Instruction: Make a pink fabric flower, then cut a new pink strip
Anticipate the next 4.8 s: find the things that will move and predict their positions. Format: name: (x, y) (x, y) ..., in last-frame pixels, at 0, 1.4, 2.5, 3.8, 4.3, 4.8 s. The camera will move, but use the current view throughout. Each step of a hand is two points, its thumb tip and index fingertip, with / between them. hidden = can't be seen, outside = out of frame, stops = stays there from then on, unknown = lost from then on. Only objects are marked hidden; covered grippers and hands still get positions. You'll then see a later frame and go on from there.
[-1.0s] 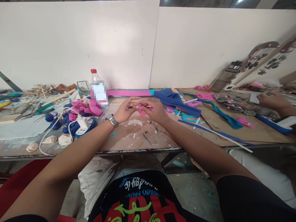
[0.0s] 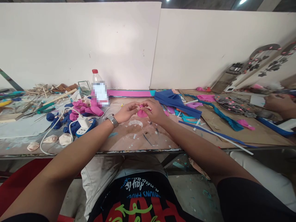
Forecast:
left hand: (142, 109)/(144, 107) (140, 108)/(140, 106) (140, 108)/(140, 106) (141, 109)/(140, 95) (142, 109)/(142, 99) (141, 114)/(143, 104)

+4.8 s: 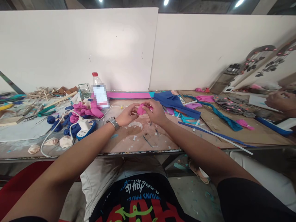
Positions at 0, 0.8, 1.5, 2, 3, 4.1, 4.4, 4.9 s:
left hand: (140, 116)/(143, 106) (138, 107)/(138, 104) (139, 109)/(139, 107) (140, 110)/(139, 108) (139, 108)/(139, 104) (140, 109)/(141, 103) stops
right hand: (142, 106)/(142, 105) (140, 109)/(140, 107) (140, 109)/(141, 109) stops

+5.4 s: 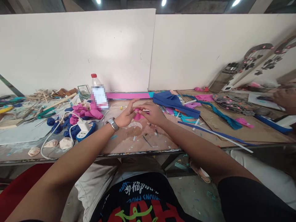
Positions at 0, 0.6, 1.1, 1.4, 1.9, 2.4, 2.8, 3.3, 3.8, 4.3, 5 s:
right hand: (138, 111)/(136, 109) (139, 111)/(137, 109) (140, 110)/(139, 108) (140, 110)/(140, 110) (140, 110)/(142, 110) (138, 110)/(142, 110) (140, 109)/(141, 110) stops

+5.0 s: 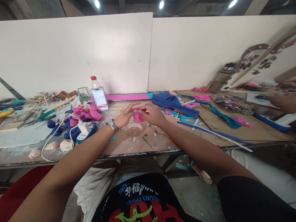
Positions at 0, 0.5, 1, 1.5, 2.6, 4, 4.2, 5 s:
left hand: (138, 111)/(141, 103) (137, 113)/(142, 104) (139, 112)/(138, 105) (138, 111)/(137, 107) (140, 112)/(140, 107) (134, 109)/(134, 112) (135, 109)/(135, 113) (138, 111)/(139, 109)
right hand: (139, 111)/(139, 112) (137, 114)/(134, 111) (138, 112)/(136, 109) (140, 111)/(140, 111) (138, 112)/(137, 110) (142, 107)/(141, 105) (143, 106)/(141, 104) (139, 112)/(138, 106)

